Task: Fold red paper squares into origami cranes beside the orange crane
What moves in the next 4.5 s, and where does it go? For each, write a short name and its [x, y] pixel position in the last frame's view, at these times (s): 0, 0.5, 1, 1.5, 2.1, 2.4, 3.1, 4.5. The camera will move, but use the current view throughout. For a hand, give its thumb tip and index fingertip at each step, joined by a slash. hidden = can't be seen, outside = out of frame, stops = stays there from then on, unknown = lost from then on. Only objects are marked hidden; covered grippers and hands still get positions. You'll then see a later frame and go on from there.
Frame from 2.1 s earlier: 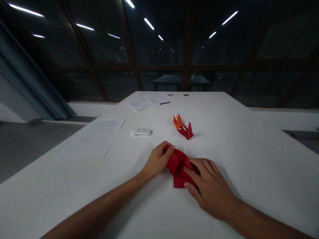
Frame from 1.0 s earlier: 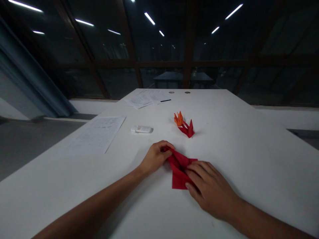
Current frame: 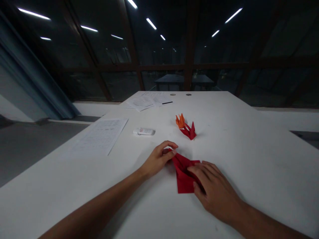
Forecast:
red origami paper: [184, 173] [185, 171] [183, 172] [184, 171] [185, 173] [185, 172] [184, 169] [190, 183]
left hand: [177, 151]/[177, 149] [180, 162]/[179, 149] [178, 153]/[176, 149] [176, 169]/[181, 159] [174, 175]/[180, 174] [175, 175]/[179, 173] [176, 160]/[179, 150] [182, 173]/[185, 164]
right hand: [196, 181]/[187, 170] [196, 181]/[185, 166] [195, 184]/[180, 172] [196, 184]/[183, 168] [192, 185]/[190, 189] [192, 185]/[188, 186] [193, 186]/[185, 180] [200, 167]/[197, 164]

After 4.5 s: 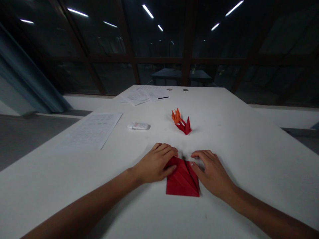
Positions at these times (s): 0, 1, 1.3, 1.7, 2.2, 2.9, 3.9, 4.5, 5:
red origami paper: [182, 177] [185, 157] [187, 158] [179, 167] [183, 173] [184, 174] [179, 175] [181, 168] [179, 167]
left hand: [175, 167]/[179, 159] [169, 155]/[173, 150] [169, 156]/[174, 149] [153, 152]/[164, 139] [172, 166]/[180, 162] [175, 172]/[184, 155] [178, 177]/[183, 162] [178, 175]/[183, 171] [176, 167]/[179, 155]
right hand: [193, 162]/[191, 158] [193, 159]/[194, 149] [198, 162]/[196, 160] [191, 174]/[185, 177] [196, 168]/[186, 162] [193, 165]/[190, 154] [182, 190]/[180, 177] [187, 176]/[183, 174] [187, 178]/[179, 175]

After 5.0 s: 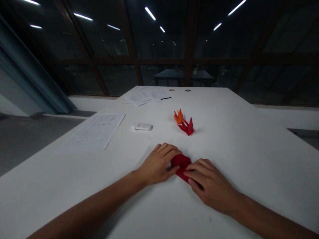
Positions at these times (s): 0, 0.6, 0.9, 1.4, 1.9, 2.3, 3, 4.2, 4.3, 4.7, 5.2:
red origami paper: [183, 167] [183, 172] [184, 173] [185, 172] [186, 172] [186, 170] [189, 171] [186, 164] [187, 167] [184, 162] [180, 166]
left hand: [179, 168]/[183, 156] [177, 166]/[186, 153] [178, 168]/[187, 153] [180, 176]/[186, 165] [180, 170]/[187, 157] [177, 162]/[188, 162] [179, 178]/[179, 173] [174, 164]/[180, 150] [182, 165]/[183, 147] [180, 151]/[179, 154] [178, 148]/[176, 153]
right hand: [190, 179]/[182, 175] [186, 188]/[178, 175] [189, 178]/[182, 169] [191, 173]/[187, 173] [198, 168]/[190, 159] [193, 174]/[189, 159] [202, 163]/[192, 162] [197, 164]/[193, 155] [197, 164]/[194, 154] [196, 167]/[192, 156] [190, 182]/[183, 177]

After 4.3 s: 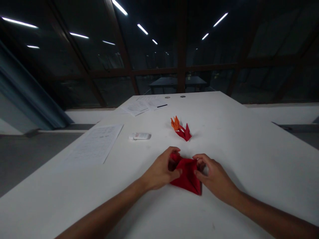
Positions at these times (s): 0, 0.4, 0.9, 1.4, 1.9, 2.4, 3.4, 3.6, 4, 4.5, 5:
red origami paper: [187, 174] [184, 170] [179, 174] [179, 175] [180, 181] [178, 185] [183, 172] [183, 171] [184, 173] [180, 171] [181, 172]
left hand: [181, 173]/[181, 154] [178, 158]/[178, 161] [177, 155]/[175, 161] [184, 164]/[177, 150] [183, 168]/[180, 143] [187, 164]/[183, 157] [172, 181]/[185, 181] [171, 179]/[181, 181] [180, 167]/[177, 169] [177, 165]/[174, 153] [175, 163]/[176, 158]
right hand: [197, 170]/[192, 161] [196, 173]/[191, 163] [191, 190]/[183, 185] [188, 198]/[185, 191] [187, 214]/[182, 201] [183, 222]/[183, 210] [190, 198]/[184, 195] [190, 194]/[186, 196] [192, 188]/[182, 186] [192, 190]/[184, 188] [190, 191]/[188, 196]

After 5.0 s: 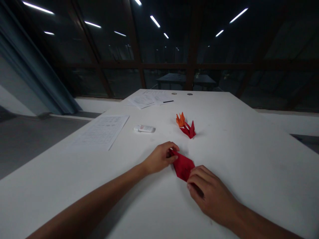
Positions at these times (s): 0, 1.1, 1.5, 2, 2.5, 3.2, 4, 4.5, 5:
red origami paper: [183, 167] [189, 175] [189, 176] [188, 176] [188, 175] [189, 171] [191, 179] [189, 182] [188, 180]
left hand: [178, 157]/[179, 153] [183, 174]/[188, 173] [185, 178]/[186, 174] [184, 178]/[191, 173] [184, 180]/[188, 175] [184, 172]/[189, 169] [185, 177]/[188, 172] [185, 183]/[187, 178] [186, 183]/[187, 180]
right hand: [190, 185]/[188, 189] [195, 175]/[194, 177] [193, 179]/[192, 181] [194, 177]/[190, 179] [191, 190]/[187, 176] [198, 169]/[191, 168] [196, 174]/[193, 174] [192, 190]/[190, 180] [193, 180]/[190, 181]

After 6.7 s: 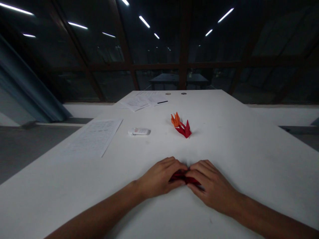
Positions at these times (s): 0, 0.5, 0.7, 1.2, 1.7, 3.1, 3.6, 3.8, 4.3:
red origami paper: [185, 179] [184, 177] [182, 177] [191, 173] [189, 172] [189, 174] [192, 179] [191, 177] [188, 180]
left hand: [184, 184]/[186, 173] [184, 183]/[188, 172] [185, 188]/[186, 164] [195, 177]/[186, 178] [189, 171]/[186, 170] [187, 170]/[187, 161] [188, 174]/[187, 169] [190, 176]/[186, 172] [190, 174]/[186, 159]
right hand: [190, 183]/[186, 179] [191, 179]/[187, 183] [194, 175]/[190, 180] [193, 168]/[191, 168] [190, 171]/[190, 167] [194, 172]/[190, 166] [194, 171]/[190, 165] [193, 171]/[190, 172] [191, 170]/[190, 159]

